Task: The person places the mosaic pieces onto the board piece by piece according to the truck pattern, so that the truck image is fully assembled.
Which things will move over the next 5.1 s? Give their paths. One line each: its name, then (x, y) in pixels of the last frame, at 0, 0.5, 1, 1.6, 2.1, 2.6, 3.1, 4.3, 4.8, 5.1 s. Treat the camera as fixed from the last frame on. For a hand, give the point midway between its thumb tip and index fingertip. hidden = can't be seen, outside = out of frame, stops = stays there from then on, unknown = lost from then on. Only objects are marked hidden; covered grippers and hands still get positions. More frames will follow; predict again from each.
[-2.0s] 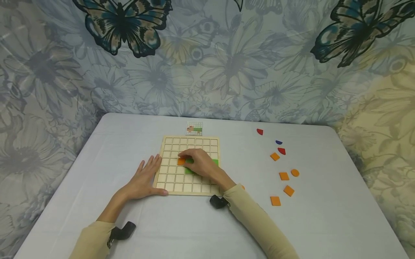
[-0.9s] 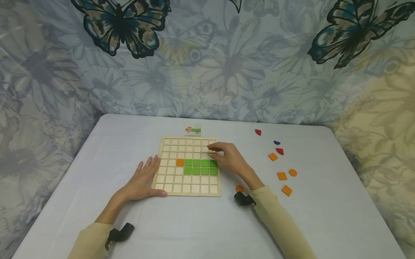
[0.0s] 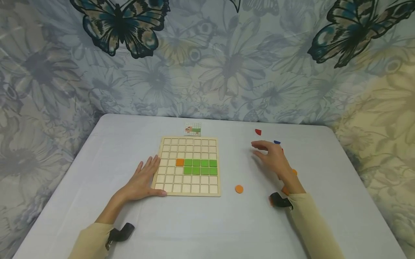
orange square tile: (273, 157) (273, 156) (273, 156) (270, 155) (259, 154) (248, 152) (233, 151) (206, 151) (195, 154) (189, 154)
right hand: (259, 148) (275, 152) (280, 156) (278, 155) (267, 153) (254, 151) (239, 151) (210, 151) (199, 153) (193, 153)

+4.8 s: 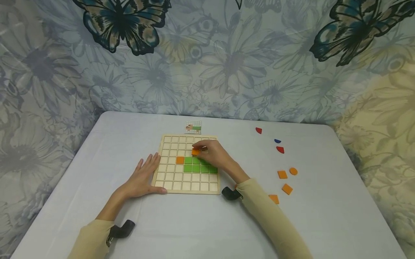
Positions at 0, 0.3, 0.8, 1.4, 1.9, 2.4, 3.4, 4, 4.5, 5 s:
orange square tile: (195, 153) (189, 152) (185, 152) (181, 152) stops
right hand: (200, 151) (193, 151) (190, 150) (186, 151) (186, 151) (190, 149) (227, 145) (256, 143) (279, 143) (287, 147)

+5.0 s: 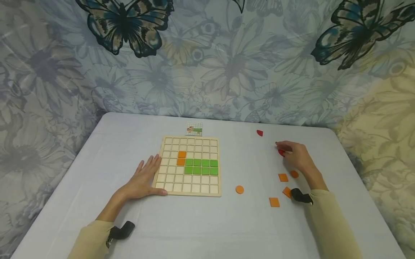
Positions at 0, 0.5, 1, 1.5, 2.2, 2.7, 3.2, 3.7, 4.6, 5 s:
red quarter-circle tile: (281, 153) (279, 154) (277, 154) (276, 154) (263, 149) (252, 148) (239, 148) (227, 149) (205, 153) (196, 154)
right hand: (288, 149) (286, 153) (283, 153) (283, 153) (269, 149) (258, 148) (245, 148) (231, 149) (208, 152) (199, 154)

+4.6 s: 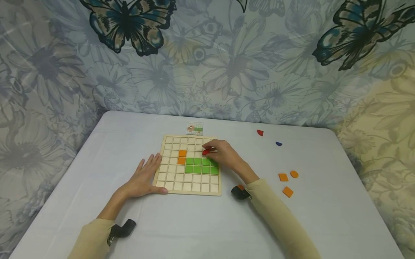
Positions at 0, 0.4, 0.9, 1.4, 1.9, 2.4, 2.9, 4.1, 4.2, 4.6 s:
red quarter-circle tile: (206, 153) (197, 153) (185, 153) (178, 153) stops
right hand: (209, 152) (200, 153) (189, 153) (181, 152) (178, 153) (177, 153) (178, 153) (222, 134) (226, 133) (248, 130)

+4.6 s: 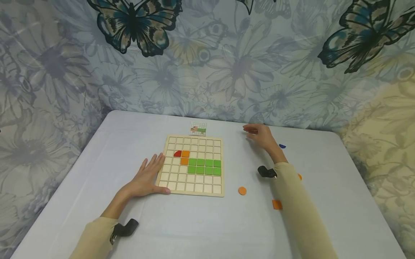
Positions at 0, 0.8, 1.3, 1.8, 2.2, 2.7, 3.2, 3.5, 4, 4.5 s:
red quarter-circle tile: (263, 135) (262, 135) (259, 136) (259, 136) (257, 137) (247, 139) (235, 140) (226, 142) (212, 145) (203, 147)
right hand: (252, 131) (269, 133) (264, 134) (266, 135) (263, 135) (253, 138) (240, 140) (231, 142) (216, 144) (207, 147)

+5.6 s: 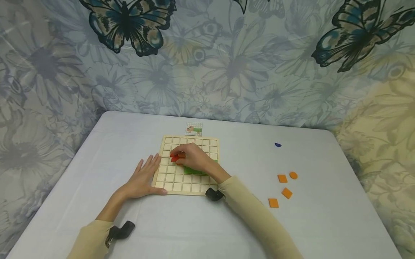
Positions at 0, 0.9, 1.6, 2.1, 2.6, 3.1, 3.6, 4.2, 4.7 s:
red quarter-circle tile: (174, 159) (165, 161) stops
right hand: (178, 159) (169, 159) (167, 161) (167, 161) (175, 162) (186, 166) (203, 162) (226, 162) (244, 161)

